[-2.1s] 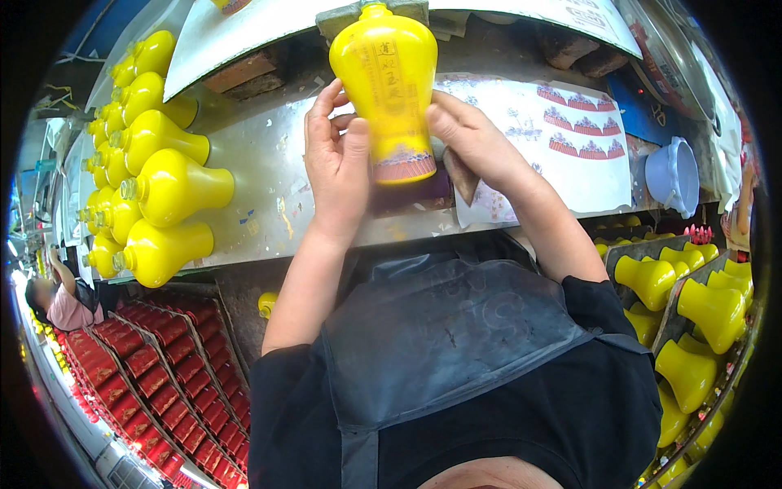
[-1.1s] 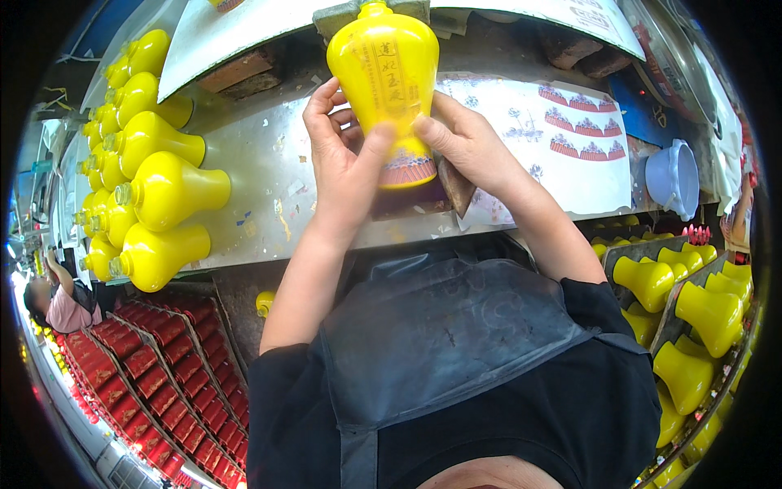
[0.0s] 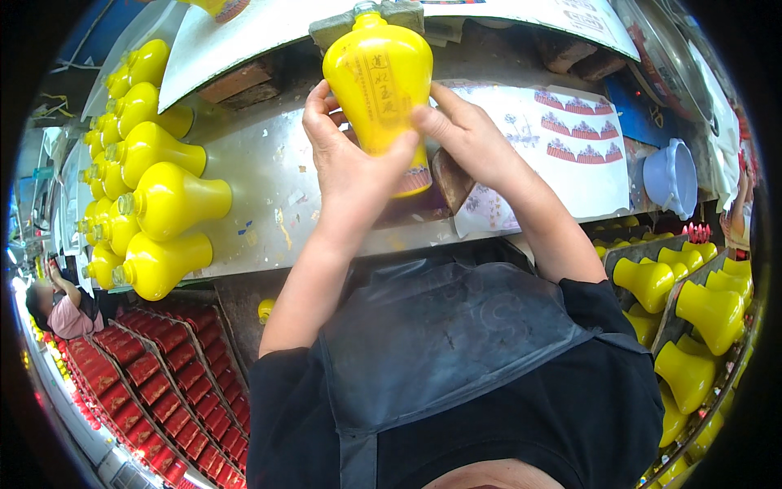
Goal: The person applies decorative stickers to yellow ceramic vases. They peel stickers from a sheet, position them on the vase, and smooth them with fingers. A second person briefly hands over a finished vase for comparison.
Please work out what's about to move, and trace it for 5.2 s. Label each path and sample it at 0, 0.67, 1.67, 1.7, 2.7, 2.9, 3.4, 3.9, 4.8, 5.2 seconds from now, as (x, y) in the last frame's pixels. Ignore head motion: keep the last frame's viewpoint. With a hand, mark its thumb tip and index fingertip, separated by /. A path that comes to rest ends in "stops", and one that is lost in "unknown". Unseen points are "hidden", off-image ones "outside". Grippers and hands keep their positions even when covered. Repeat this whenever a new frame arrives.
dark brown flat scraper: (451, 181) (416, 174) (455, 189) (456, 189) (462, 180) (453, 186) (454, 186) (456, 145) (401, 45) (378, 6)
left hand: (412, 132)/(326, 86) (365, 127)/(334, 95) (372, 132)/(341, 100) (371, 132)/(340, 100) (353, 130)/(336, 100) (364, 131)/(338, 100) (371, 130)/(338, 100) (391, 137)/(319, 85) (382, 97)/(328, 58) (396, 67)/(348, 45)
right hand: (418, 98)/(413, 89) (435, 176)/(437, 158) (416, 132)/(405, 124) (417, 132)/(405, 125) (424, 117)/(406, 118) (414, 125)/(399, 118) (416, 132)/(400, 121) (453, 100)/(428, 106) (404, 57)/(399, 29) outside

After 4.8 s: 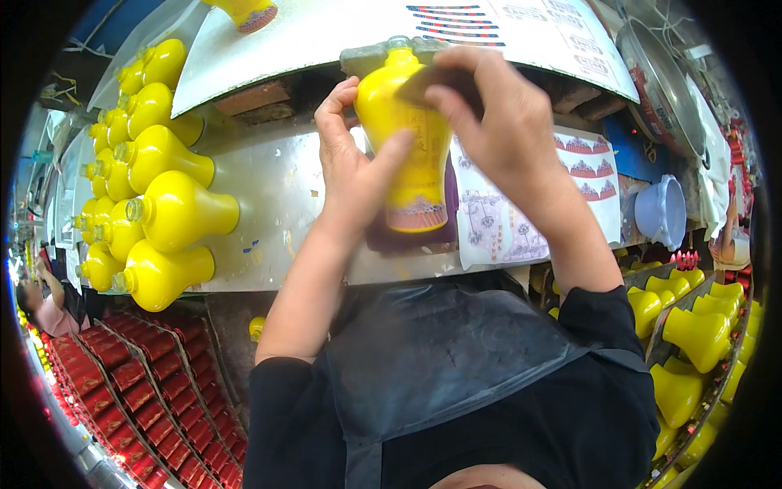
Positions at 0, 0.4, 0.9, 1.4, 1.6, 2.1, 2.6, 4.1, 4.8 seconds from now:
dark brown flat scraper: (435, 88) (416, 45) (403, 189) (413, 45) (418, 64) (425, 55) (447, 56) hidden (433, 199)
left hand: (405, 133)/(354, 87) (420, 104)/(374, 76) (382, 68)/(379, 77) (402, 113)/(371, 75) (400, 109)/(370, 72) (392, 82)/(380, 70) (390, 70)/(384, 66) (378, 164)/(370, 137) (395, 177)/(363, 137)
right hand: (435, 99)/(437, 73) (418, 26)/(400, 6) (435, 191)/(410, 183) (412, 34)/(406, 18) (412, 42)/(404, 24) (425, 42)/(421, 22) (455, 41)/(449, 19) (422, 242)/(392, 229) (467, 194)/(465, 187)

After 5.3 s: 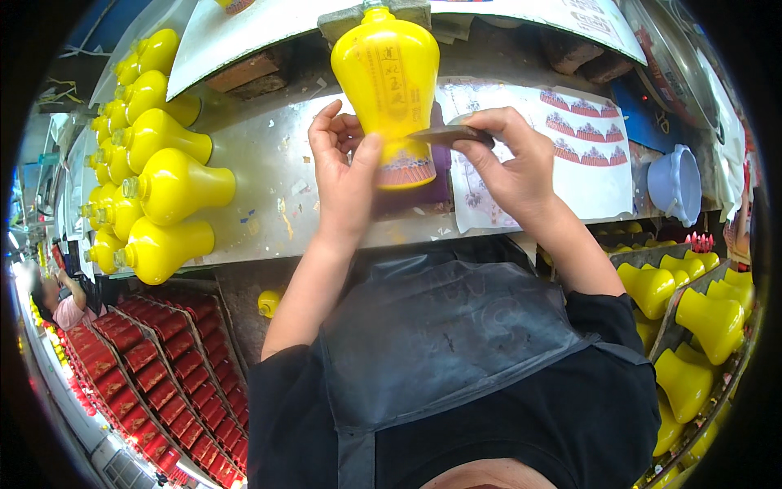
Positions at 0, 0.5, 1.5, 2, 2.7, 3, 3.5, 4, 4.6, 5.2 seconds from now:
dark brown flat scraper: (450, 136) (456, 121) (457, 218) (460, 172) (462, 111) (448, 55) (404, 14) (402, 19) (401, 69) (399, 125)
left hand: (377, 136)/(341, 103) (416, 191)/(374, 130) (396, 168)/(362, 124) (400, 172)/(367, 122) (391, 115)/(330, 65) (390, 119)/(332, 66) (391, 74)/(344, 37) (351, 31)/(355, 30) (315, 87)/(336, 76) (401, 178)/(379, 137)
right hand: (460, 135)/(468, 117) (463, 116)/(468, 97) (439, 170)/(428, 157) (399, 191)/(400, 180) (470, 108)/(460, 93) (443, 70)/(461, 34) (408, 6)/outside outside (400, 56)/(369, 45) (430, 156)/(406, 142)

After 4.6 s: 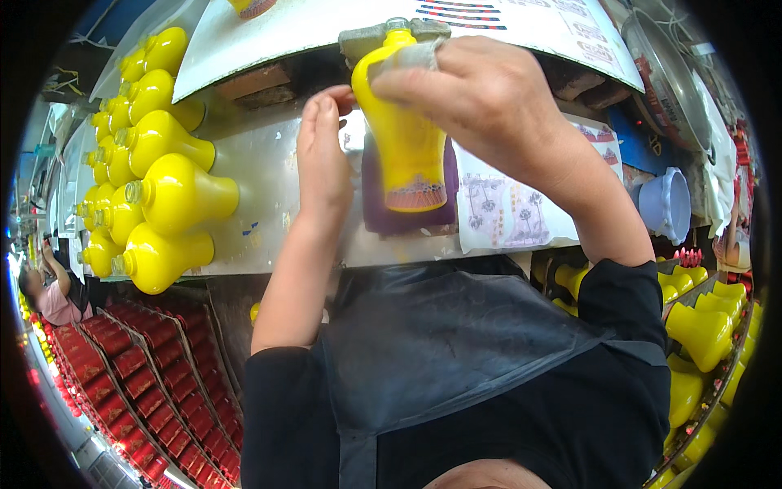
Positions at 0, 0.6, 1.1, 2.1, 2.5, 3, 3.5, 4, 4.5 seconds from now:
dark brown flat scraper: (422, 94) (417, 150) (471, 146) (476, 147) (439, 157) (477, 140) (456, 171) (551, 207) (546, 254)
left hand: (329, 103)/(349, 92) (407, 197)/(388, 157) (405, 193)/(392, 156) (417, 193)/(376, 133) (414, 188)/(378, 132) (407, 162)/(345, 99) (387, 129)/(340, 84) (331, 139)/(330, 109) (324, 166)/(310, 114)
right hand: (423, 81)/(397, 69) (443, 180)/(425, 167) (481, 144)/(476, 127) (479, 121)/(468, 110) (451, 165)/(447, 137) (482, 103)/(480, 83) (436, 111)/(445, 68) (564, 166)/(553, 148) (550, 206)/(548, 198)

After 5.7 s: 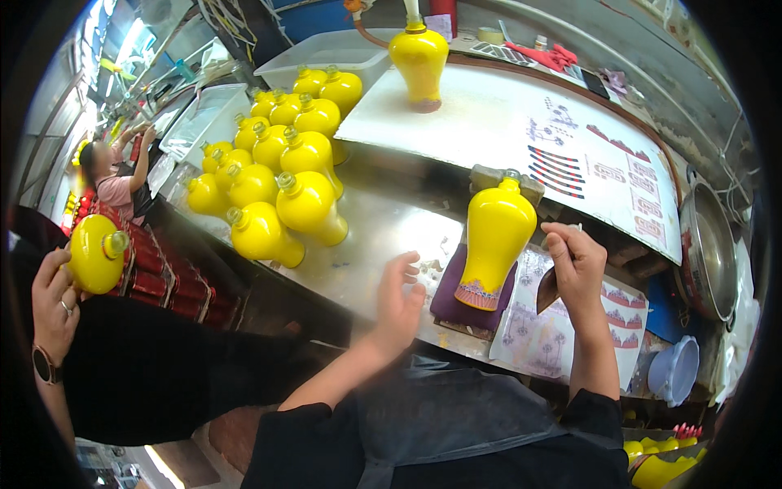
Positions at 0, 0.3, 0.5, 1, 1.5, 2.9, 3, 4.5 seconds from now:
dark brown flat scraper: (547, 290) (542, 249) (523, 235) (479, 294) (433, 346) hidden hidden hidden
left hand: (421, 285)/(414, 256) (387, 301)/(376, 276) (368, 313)/(353, 287) (338, 336)/(322, 313) (321, 337)/(312, 318) (283, 336)/(291, 327) (283, 336)/(291, 327) (286, 337)/(297, 329)
right hand: (549, 235)/(547, 226) (542, 194)/(532, 189) (499, 172)/(495, 169) (406, 244)/(406, 232) (393, 309)/(393, 298) (399, 313)/(406, 303) (398, 314)/(405, 302) (389, 317)/(397, 314)

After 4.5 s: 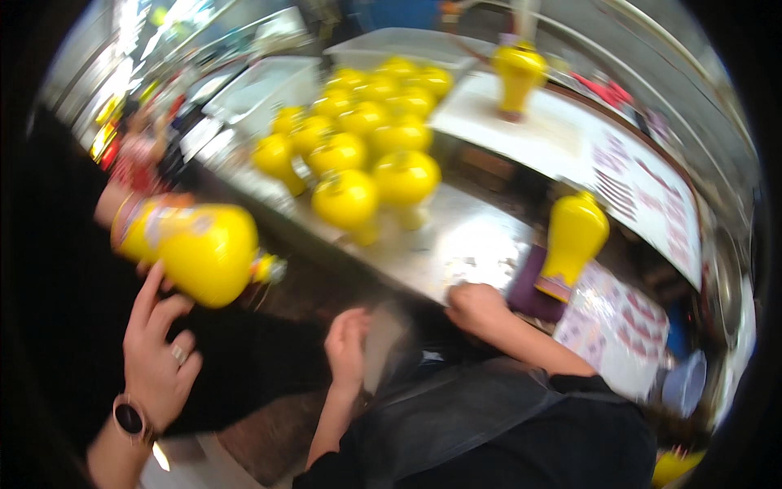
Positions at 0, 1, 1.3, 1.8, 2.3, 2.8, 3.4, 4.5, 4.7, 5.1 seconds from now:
dark brown flat scraper: hidden (502, 344) (508, 346) (543, 335) (609, 306) (601, 312) (572, 333) (603, 234) (579, 150) (534, 77)
left hand: (351, 317)/(361, 311) (423, 312)/(418, 300) (422, 314)/(423, 312) (442, 304)/(441, 298) (456, 296)/(459, 293) (462, 295)/(465, 291) (448, 308)/(449, 303) (447, 300)/(449, 297) (445, 299)/(446, 295) (444, 283)/(446, 279)
right hand: (452, 309)/(459, 306) (472, 316)/(476, 308) (476, 318)/(480, 311) (521, 301)/(521, 295) (603, 250)/(594, 256) (591, 261)/(586, 264) (557, 286)/(553, 287) (596, 178)/(590, 178) (563, 100)/(561, 91) (498, 45)/(503, 49)

